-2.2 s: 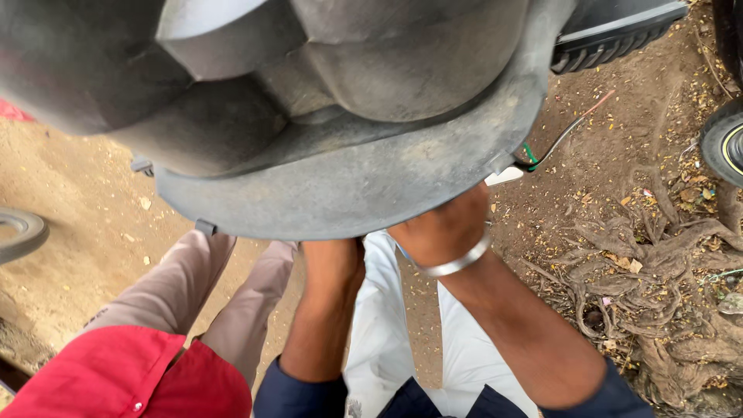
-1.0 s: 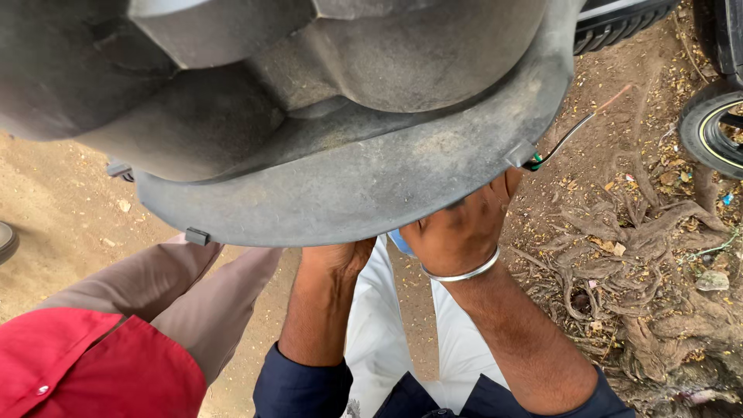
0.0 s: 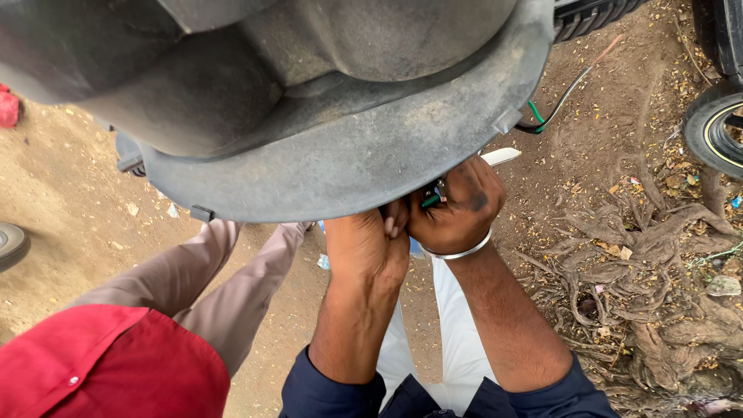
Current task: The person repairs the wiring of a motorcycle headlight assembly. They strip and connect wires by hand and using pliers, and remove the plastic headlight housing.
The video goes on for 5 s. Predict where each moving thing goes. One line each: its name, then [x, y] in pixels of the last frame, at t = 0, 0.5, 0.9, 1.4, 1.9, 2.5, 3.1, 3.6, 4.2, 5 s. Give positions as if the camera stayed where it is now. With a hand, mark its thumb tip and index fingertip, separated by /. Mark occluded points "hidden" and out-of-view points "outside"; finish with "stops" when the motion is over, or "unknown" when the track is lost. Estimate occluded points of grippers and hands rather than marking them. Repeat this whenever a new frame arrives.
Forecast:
green-handled pliers: [434, 195] [412, 252] [361, 222] [360, 214] [359, 216] [378, 227] [503, 214] [505, 192] [511, 142] [511, 142]
left hand: [364, 171]/[372, 178] [305, 155]/[321, 166] [313, 155]/[322, 162] [316, 159]/[324, 159] [318, 161]/[323, 156] [326, 162]/[337, 171] [417, 173]/[390, 164] [430, 164]/[418, 155] [345, 149]/[331, 137] [336, 154]/[322, 146]
right hand: [410, 182]/[437, 167] [405, 283]/[410, 230] [341, 229]/[356, 201] [339, 214]/[357, 180] [339, 217]/[356, 182] [356, 215]/[372, 195] [499, 205]/[521, 170] [452, 143]/[462, 123] [395, 151]/[397, 134] [388, 161]/[385, 135]

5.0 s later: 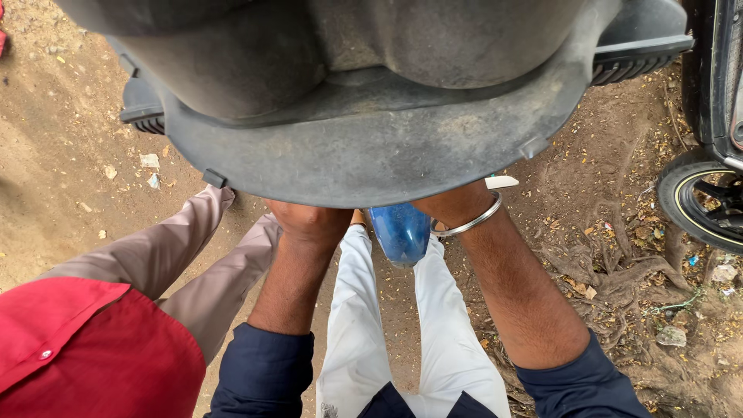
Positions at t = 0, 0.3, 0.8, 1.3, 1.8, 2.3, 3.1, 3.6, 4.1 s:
left hand: [345, 156]/[333, 146] [347, 158]/[339, 147] [353, 176]/[345, 165] [334, 175]/[332, 162] [351, 173]/[332, 162] [344, 174]/[328, 164] [356, 167]/[336, 152] [348, 166]/[341, 157] [356, 171]/[350, 165]

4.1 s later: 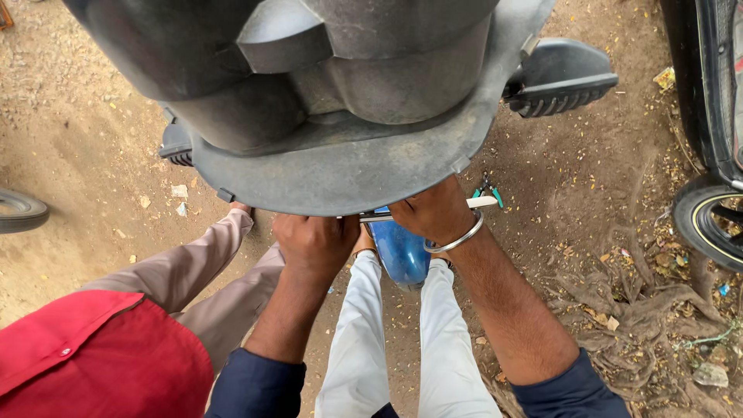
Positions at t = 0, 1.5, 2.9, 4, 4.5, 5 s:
left hand: [346, 195]/[339, 189] [360, 185]/[366, 191] [350, 205]/[344, 200] [362, 173]/[363, 171] [354, 194]/[347, 190] [353, 166]/[351, 169]
right hand: [387, 188]/[383, 171] [389, 186]/[385, 167] [395, 182]/[404, 174] [378, 164]/[378, 139] [393, 186]/[391, 164] [416, 190]/[417, 174]

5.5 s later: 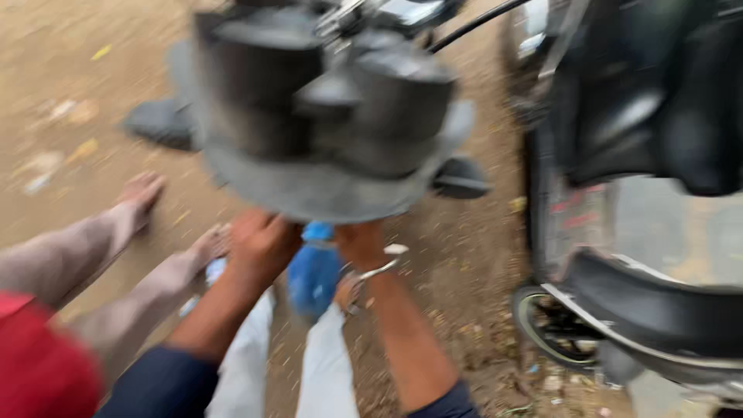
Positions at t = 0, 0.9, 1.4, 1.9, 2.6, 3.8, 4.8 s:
left hand: [294, 220]/[295, 217] [366, 236]/[365, 236] [374, 232]/[371, 227] [379, 233]/[386, 234] [379, 237]/[384, 242] [363, 238]/[366, 239] [362, 231]/[369, 236]
right hand: [416, 231]/[413, 215] [409, 243]/[407, 236] [421, 209]/[418, 194] [386, 218]/[386, 210] [385, 220]/[385, 215] [376, 234]/[370, 229] [378, 226]/[376, 212]

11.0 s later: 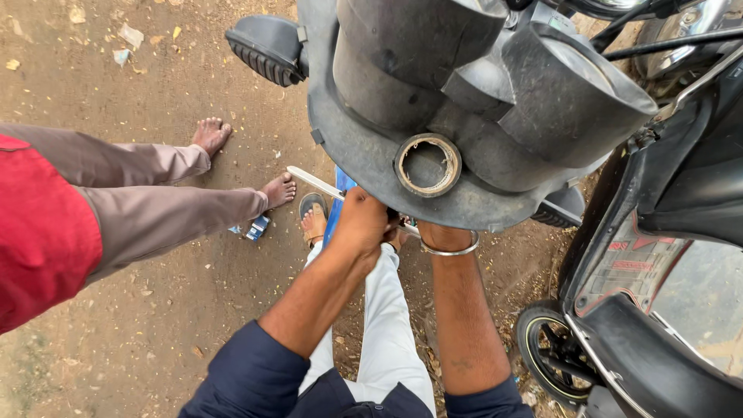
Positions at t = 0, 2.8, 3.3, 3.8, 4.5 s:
roll of black electrical tape: [427, 165] [427, 165] [427, 165] [427, 165] [432, 315]
left hand: [391, 190]/[397, 207] [397, 199]/[397, 189] [397, 188]/[390, 194] [406, 180]/[412, 185] [352, 297]/[355, 265]

